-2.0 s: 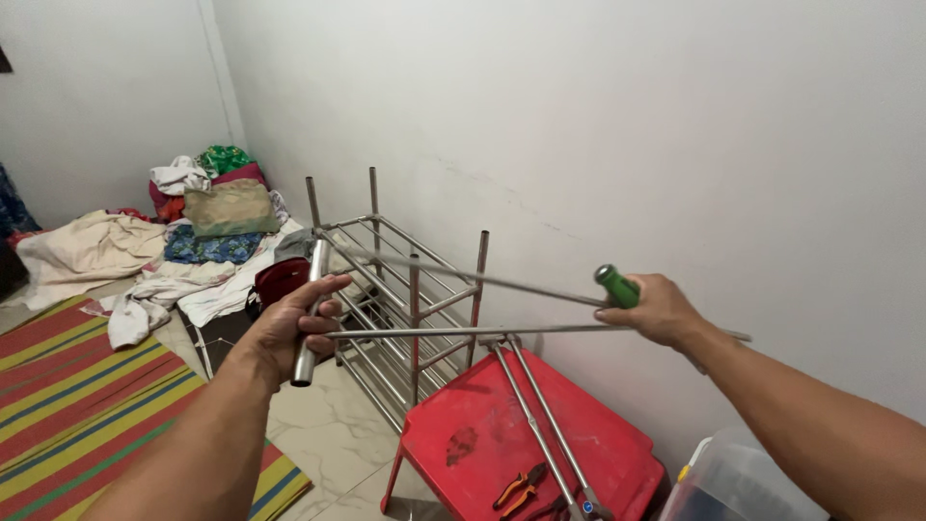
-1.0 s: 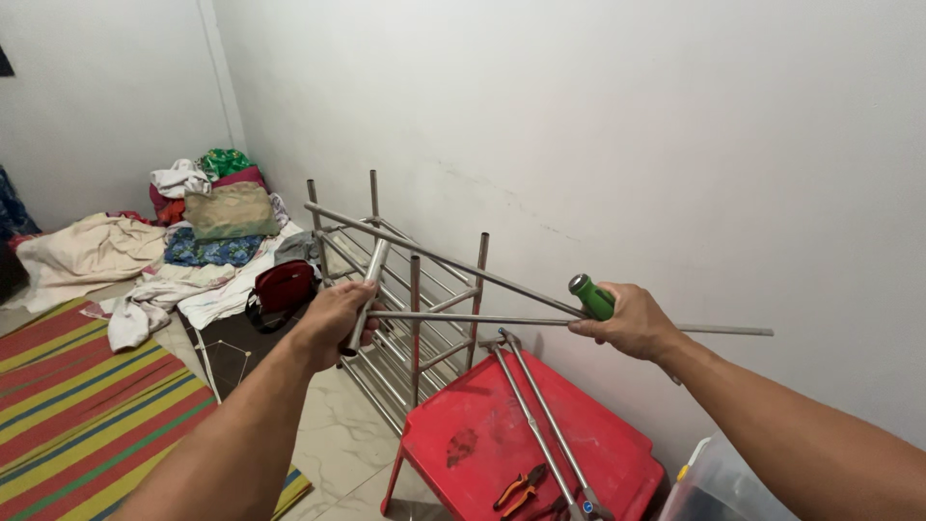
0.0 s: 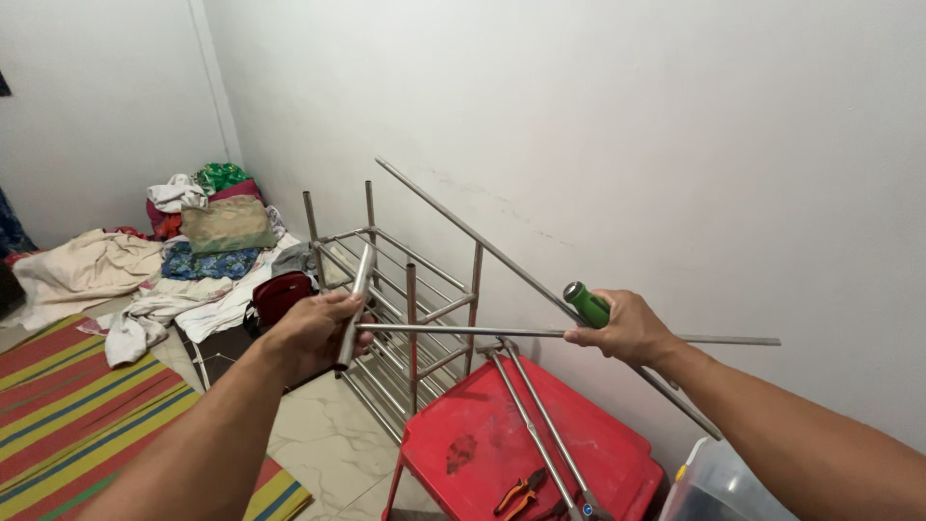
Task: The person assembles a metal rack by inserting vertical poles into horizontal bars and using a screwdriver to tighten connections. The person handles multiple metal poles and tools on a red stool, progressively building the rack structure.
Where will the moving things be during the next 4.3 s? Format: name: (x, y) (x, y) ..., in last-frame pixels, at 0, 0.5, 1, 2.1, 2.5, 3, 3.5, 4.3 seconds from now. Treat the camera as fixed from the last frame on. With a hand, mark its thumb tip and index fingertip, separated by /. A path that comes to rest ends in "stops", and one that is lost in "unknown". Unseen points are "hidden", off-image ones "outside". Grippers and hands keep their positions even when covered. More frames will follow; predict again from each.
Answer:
green-handled screwdriver: (605, 318) (606, 320) (616, 329) (621, 294) (621, 292) (618, 292) (635, 309) (605, 368)
short steel tube: (356, 307) (354, 317) (368, 297) (366, 253) (364, 271) (362, 277) (386, 289) (477, 263)
long thin steel rod: (564, 334) (563, 334) (572, 343) (575, 303) (576, 301) (571, 303) (564, 296) (574, 366)
long thin steel rod: (547, 294) (545, 290) (565, 312) (565, 269) (553, 256) (555, 261) (600, 289) (544, 320)
left hand: (354, 297)/(365, 307) (359, 302)/(367, 315) (370, 293)/(379, 299) (369, 269)/(369, 248) (367, 276)/(372, 279) (361, 280)/(366, 283) (400, 296)/(400, 296) (501, 261)/(483, 261)
right hand: (567, 335)/(589, 329) (567, 336)/(587, 329) (577, 345)/(591, 339) (579, 305)/(596, 301) (576, 303)/(601, 299) (578, 304)/(598, 300) (595, 309)/(610, 312) (571, 371)/(580, 364)

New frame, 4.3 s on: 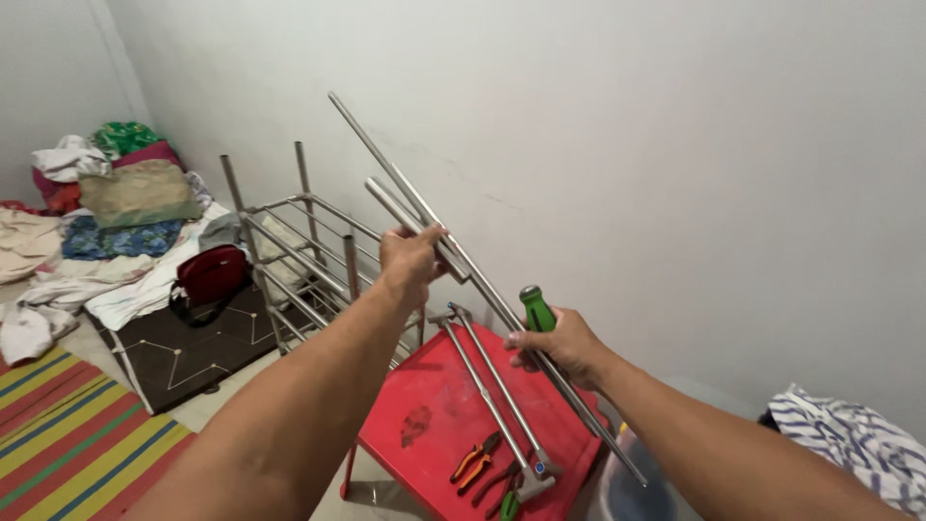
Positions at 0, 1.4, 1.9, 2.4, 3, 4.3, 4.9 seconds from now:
green-handled screwdriver: (547, 330) (521, 414) (514, 411) (519, 411) (528, 399) (517, 333) (463, 265)
short steel tube: (417, 230) (468, 407) (476, 414) (484, 410) (485, 395) stops
long thin steel rod: (518, 330) (499, 408) (483, 403) stops
long thin steel rod: (486, 287) (511, 421) (505, 426) (510, 424) (517, 412) (497, 388) (497, 388)
left hand: (440, 228)/(422, 228) (477, 415)/(462, 408) (486, 422)/(467, 414) (495, 424)/(478, 413) (494, 440)/(483, 421) (471, 370)/(466, 358) (452, 305)/(458, 315)
right hand: (514, 335)/(523, 328) (506, 422)/(511, 416) (498, 423)/(507, 421) (503, 427)/(516, 422) (519, 414)/(525, 404) (493, 320)/(502, 326) (468, 229)/(464, 240)

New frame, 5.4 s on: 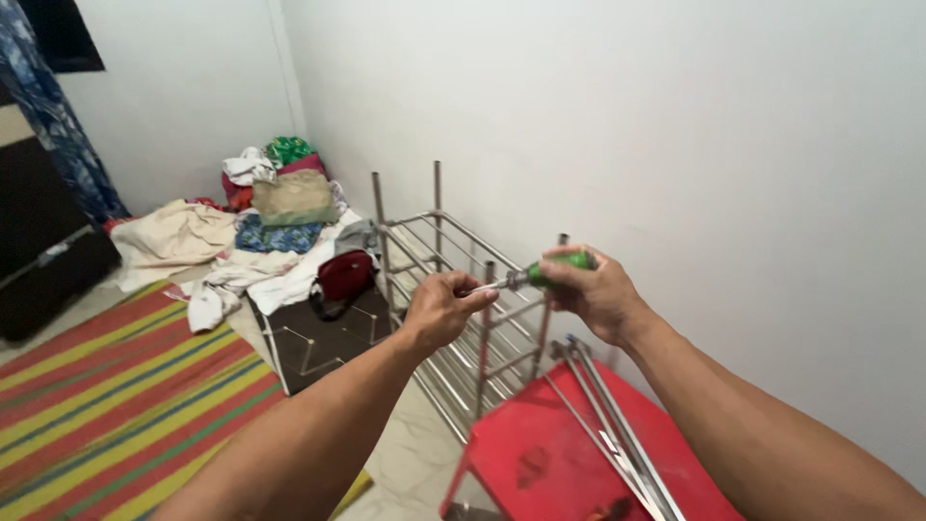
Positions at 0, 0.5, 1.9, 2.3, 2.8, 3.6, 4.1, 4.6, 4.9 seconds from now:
green-handled screwdriver: (532, 274) (442, 294) (401, 218) (411, 210) (400, 196) (378, 199) (373, 196) (363, 200) (366, 202)
left hand: (492, 297)/(486, 302) (416, 285)/(413, 276) (357, 211)/(361, 203) (381, 205)/(380, 193) (389, 200)/(397, 204) (389, 202)/(387, 205) (382, 205)/(398, 208) (380, 216)/(388, 221) (382, 222)/(392, 227)
right hand: (547, 268)/(544, 262) (434, 305)/(442, 311) (393, 210)/(397, 209) (400, 201)/(405, 202) (395, 189)/(399, 192) (378, 187)/(385, 192) (379, 185)/(389, 188) (377, 188)/(380, 194) (379, 188)/(385, 197)

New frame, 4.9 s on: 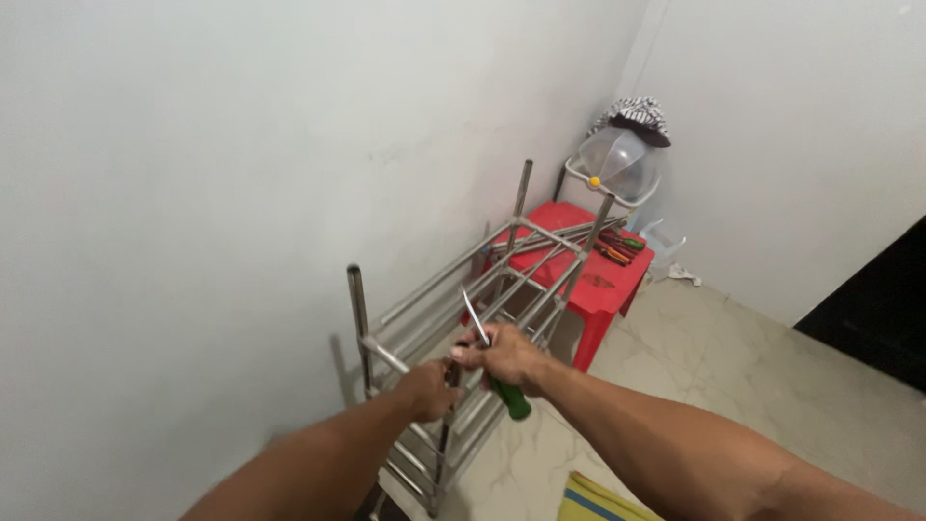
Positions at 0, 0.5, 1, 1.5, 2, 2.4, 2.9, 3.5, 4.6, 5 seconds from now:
green-handled screwdriver: (496, 370) (496, 382) (491, 386) (479, 398) (477, 394) (488, 387) (484, 384) (490, 373) (505, 388) (498, 391)
short steel tube: (454, 369) (469, 356) (469, 356) (468, 360) (467, 354) (465, 358) (465, 354) (459, 353) (471, 350) (471, 355)
left hand: (457, 392)/(454, 379) (466, 398)/(464, 377) (467, 404)/(457, 388) (466, 404)/(454, 389) (466, 396)/(453, 388) (463, 407)/(452, 385) (465, 392)/(462, 377) (472, 387)/(465, 377) (456, 407)/(458, 364) (465, 411)/(459, 374)
right hand: (455, 351)/(461, 349) (464, 371)/(458, 356) (451, 357)/(459, 365) (450, 347)/(457, 365) (449, 341)/(455, 356) (447, 352)/(455, 363) (445, 352)/(449, 357) (458, 339)/(454, 340) (471, 349)/(474, 342) (463, 343)/(475, 342)

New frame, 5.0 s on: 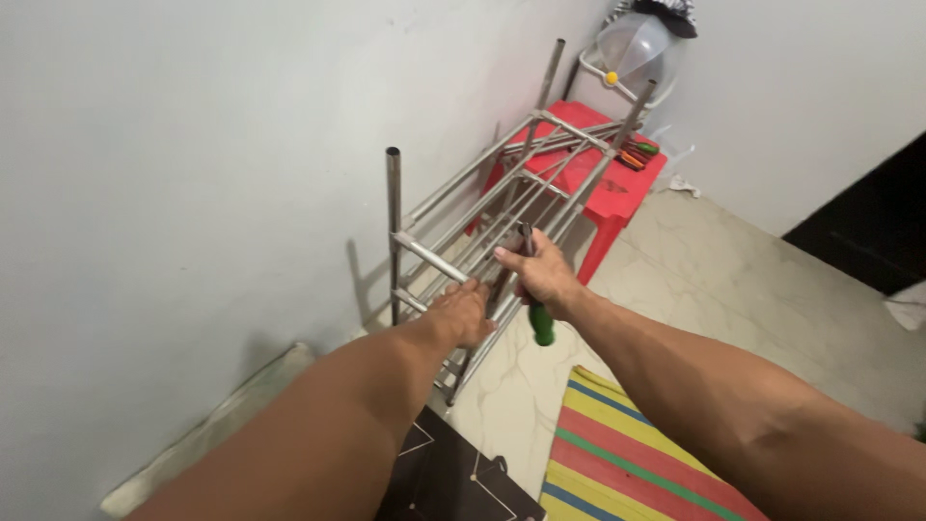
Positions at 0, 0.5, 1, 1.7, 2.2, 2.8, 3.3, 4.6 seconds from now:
green-handled screwdriver: (537, 304) (523, 320) (528, 317) (528, 314) (529, 323) (535, 269) (476, 264) (440, 262)
short steel tube: (508, 263) (518, 258) (510, 267) (503, 262) (511, 258) (522, 203) (419, 192) (359, 247)
left hand: (494, 326)/(485, 286) (487, 308)/(485, 289) (491, 315)/(492, 294) (490, 315)/(483, 296) (493, 315)/(482, 297) (483, 283)/(463, 244) (425, 249)/(425, 213) (387, 266)/(379, 239)
right hand: (497, 250)/(509, 249) (483, 256)/(489, 273) (477, 276)/(490, 284) (472, 281)/(484, 284) (473, 260)/(480, 272) (487, 199)/(491, 232) (401, 213)/(429, 209) (401, 211)/(409, 193)

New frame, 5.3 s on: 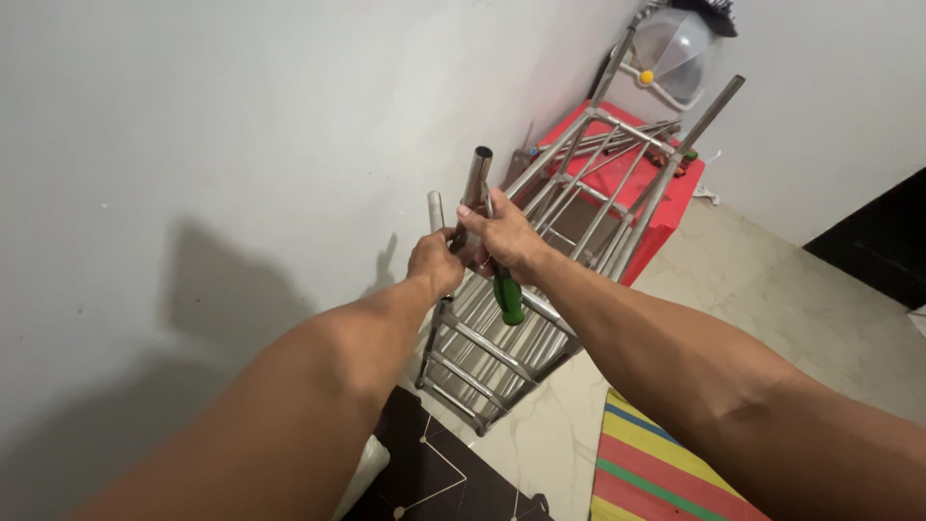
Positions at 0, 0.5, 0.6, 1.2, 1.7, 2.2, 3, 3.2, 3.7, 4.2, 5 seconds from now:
green-handled screwdriver: (502, 278) (482, 273) (486, 276) (509, 242) (497, 256) (514, 253) (464, 303) (454, 316) (454, 286) (471, 281) (464, 295)
short steel tube: (440, 243) (444, 252) (444, 255) (439, 258) (443, 258) (439, 256) (442, 276) (441, 280) (434, 251) (444, 255) (440, 256)
left hand: (472, 250)/(459, 236) (463, 251)/(464, 245) (464, 253)/(466, 248) (475, 256)/(465, 246) (477, 254)/(463, 245) (473, 257)/(460, 247) (488, 276)/(469, 259) (476, 298)/(472, 277) (470, 268)/(455, 238) (486, 250)/(473, 237) (477, 253)/(472, 249)
right hand: (460, 207)/(468, 207) (440, 192)/(450, 226) (441, 201)/(453, 227) (436, 215)/(454, 217) (439, 210)/(451, 221) (437, 215)/(466, 225) (482, 203)/(478, 224) (452, 208)/(461, 233) (459, 159)/(465, 168) (452, 137)/(465, 172) (441, 168)/(464, 187)

